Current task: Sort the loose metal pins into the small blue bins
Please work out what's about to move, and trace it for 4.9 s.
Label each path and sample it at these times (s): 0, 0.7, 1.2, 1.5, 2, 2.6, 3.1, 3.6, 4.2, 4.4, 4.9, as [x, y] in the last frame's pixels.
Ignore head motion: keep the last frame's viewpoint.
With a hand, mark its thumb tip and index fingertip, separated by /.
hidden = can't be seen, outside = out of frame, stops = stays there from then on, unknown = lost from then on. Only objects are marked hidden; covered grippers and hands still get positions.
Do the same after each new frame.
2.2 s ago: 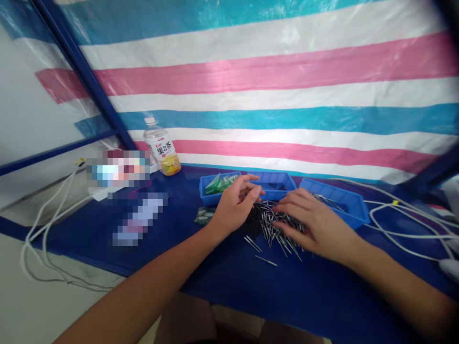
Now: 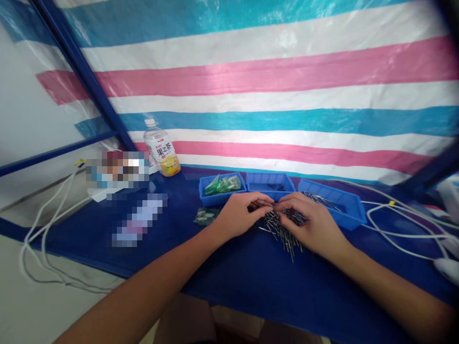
thin metal pin: [274, 207] [276, 203] [272, 205] [271, 212] [285, 193] [288, 187] hidden hidden hidden hidden hidden
left hand: [270, 210]/[276, 206] [269, 207]/[282, 198] [270, 209]/[271, 202] [270, 214]/[268, 199] [269, 205]/[268, 190] [265, 199]/[266, 188] [264, 198]/[265, 187] [264, 198]/[265, 188] [267, 203]/[271, 191] [269, 207]/[272, 201] [271, 211]/[271, 202]
right hand: [282, 213]/[277, 213] [285, 209]/[282, 207] [281, 212]/[276, 201] [278, 218]/[271, 207] [292, 202]/[288, 198] [293, 190]/[284, 186] [276, 220]/[271, 212] [279, 214]/[274, 214] [281, 211]/[275, 206] [281, 211]/[276, 202] [282, 211]/[277, 203]

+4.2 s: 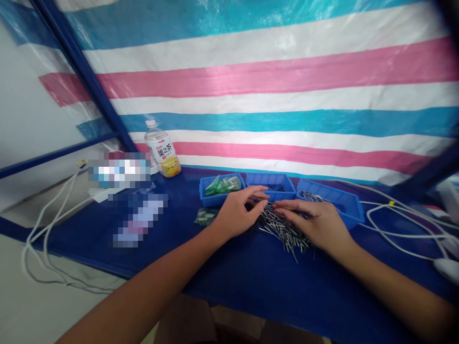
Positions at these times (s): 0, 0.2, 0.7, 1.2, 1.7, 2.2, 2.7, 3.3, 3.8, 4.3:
left hand: [267, 203]/[271, 191] [269, 207]/[272, 202] [271, 211]/[271, 203] [270, 205]/[270, 194] [272, 212]/[278, 204] [270, 209]/[256, 200] [273, 217]/[264, 207] [273, 213]/[272, 197] [273, 212]/[277, 204] [273, 213]/[264, 206]

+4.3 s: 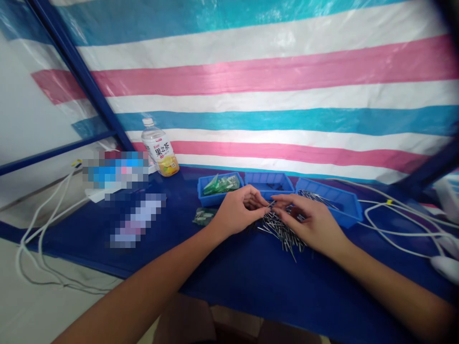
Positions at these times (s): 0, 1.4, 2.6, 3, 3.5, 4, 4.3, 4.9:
pile of loose metal pins: [282, 228] [279, 213] [281, 227] stops
left hand: [272, 212]/[262, 205] [252, 191]/[256, 172] [267, 208]/[275, 206] [270, 208]/[275, 195] [267, 208]/[270, 203] [265, 209]/[271, 207] [264, 212]/[273, 204] [266, 206]/[277, 202]
right hand: [279, 212]/[272, 201] [263, 241]/[244, 237] [278, 211]/[276, 211] [284, 208]/[279, 204] [278, 211]/[273, 207] [278, 210]/[275, 206] [278, 215]/[274, 208] [280, 209]/[275, 208]

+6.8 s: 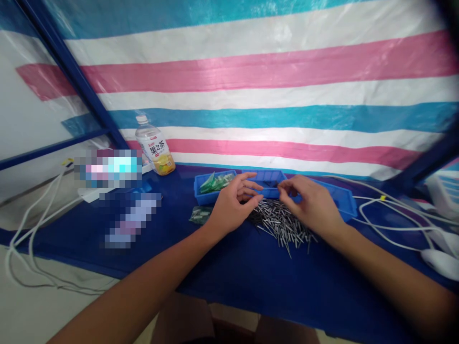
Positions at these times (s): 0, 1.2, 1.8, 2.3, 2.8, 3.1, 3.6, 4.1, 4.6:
left hand: [262, 199]/[258, 178] [256, 193]/[256, 178] [266, 206]/[269, 205] [266, 206]/[267, 194] [265, 204]/[272, 198] [263, 204]/[262, 200] [262, 208]/[262, 201] [258, 205]/[260, 187] [256, 202]/[265, 194]
right hand: [282, 190]/[277, 190] [276, 209]/[268, 207] [276, 206]/[271, 202] [275, 213]/[269, 201] [274, 208]/[273, 206] [270, 212]/[268, 207] [274, 210]/[271, 209] [267, 206]/[257, 196] [265, 204]/[264, 205]

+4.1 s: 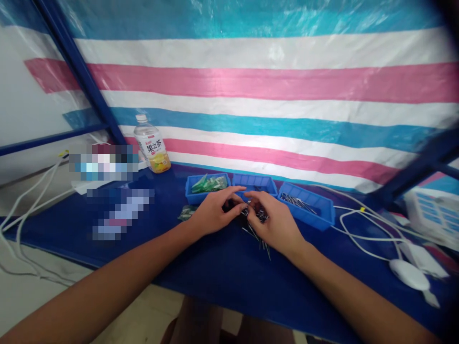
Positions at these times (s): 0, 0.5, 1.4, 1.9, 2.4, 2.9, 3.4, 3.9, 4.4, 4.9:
thin metal pin: [247, 204] [246, 203] [246, 204] [246, 204] [251, 204] [251, 200] [245, 200] [248, 201] [248, 206] [260, 188]
left hand: [244, 208]/[247, 191] [242, 205]/[252, 198] [244, 209]/[248, 191] [243, 207]/[249, 191] [251, 211]/[247, 188] [247, 207]/[255, 199] [243, 197]/[242, 194] [245, 203]/[243, 190] [248, 207]/[244, 183] [252, 215]/[254, 206]
right hand: [252, 210]/[244, 199] [250, 207]/[249, 208] [253, 205]/[246, 201] [252, 212]/[248, 201] [252, 214]/[248, 193] [256, 203]/[253, 201] [251, 208]/[246, 201] [256, 205]/[250, 198] [252, 210]/[249, 212] [267, 197]/[263, 198]

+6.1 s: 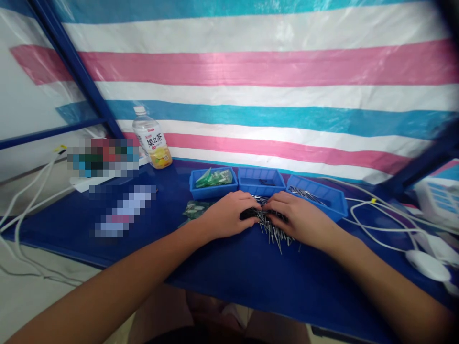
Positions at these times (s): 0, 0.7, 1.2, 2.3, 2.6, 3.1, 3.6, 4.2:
left hand: [259, 221]/[263, 213] [258, 208]/[267, 196] [258, 195]/[260, 193] [262, 206]/[271, 192] [260, 205]/[264, 188] [258, 201]/[249, 185] [261, 206]/[260, 185] [260, 203]/[266, 194]
right hand: [269, 215]/[262, 214] [272, 203]/[266, 202] [273, 201]/[271, 200] [271, 201]/[269, 199] [265, 205]/[261, 201] [270, 201]/[267, 197] [267, 209]/[267, 209] [267, 204]/[266, 204]

